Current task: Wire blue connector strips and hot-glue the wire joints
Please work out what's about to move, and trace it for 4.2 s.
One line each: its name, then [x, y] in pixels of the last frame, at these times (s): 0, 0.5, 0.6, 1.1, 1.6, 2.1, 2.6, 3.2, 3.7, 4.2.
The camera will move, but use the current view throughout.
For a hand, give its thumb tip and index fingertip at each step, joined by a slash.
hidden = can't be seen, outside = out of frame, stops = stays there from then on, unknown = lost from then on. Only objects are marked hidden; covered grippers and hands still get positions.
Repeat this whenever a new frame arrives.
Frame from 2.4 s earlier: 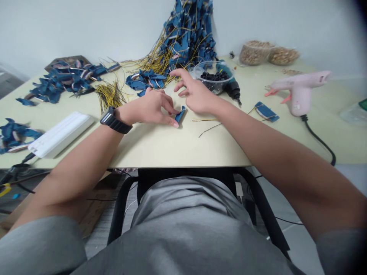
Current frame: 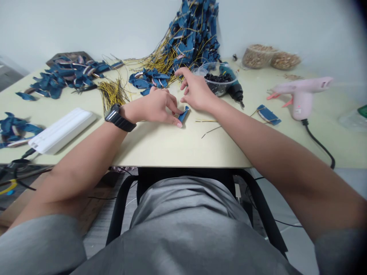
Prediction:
right hand: [178, 103]/[172, 79] [174, 103]/[170, 85] [176, 103]/[169, 87] [179, 96]/[174, 81] [182, 102]/[174, 90] [181, 101]/[176, 95] [179, 102]/[177, 90] [186, 100]/[178, 93] [179, 103]/[177, 90] [183, 99]/[176, 90]

